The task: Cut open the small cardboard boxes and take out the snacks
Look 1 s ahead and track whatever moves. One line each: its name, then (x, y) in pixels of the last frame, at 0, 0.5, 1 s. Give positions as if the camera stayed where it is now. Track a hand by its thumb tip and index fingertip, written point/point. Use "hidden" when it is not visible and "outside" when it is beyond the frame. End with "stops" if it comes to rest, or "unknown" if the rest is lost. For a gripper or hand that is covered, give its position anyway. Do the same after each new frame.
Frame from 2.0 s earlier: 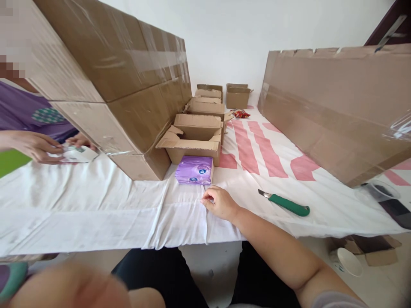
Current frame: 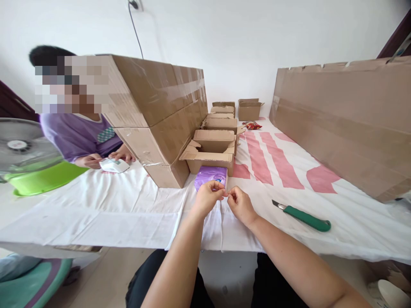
left hand: (227, 191)/(224, 189) (226, 183)/(222, 187) (230, 189)/(225, 190)

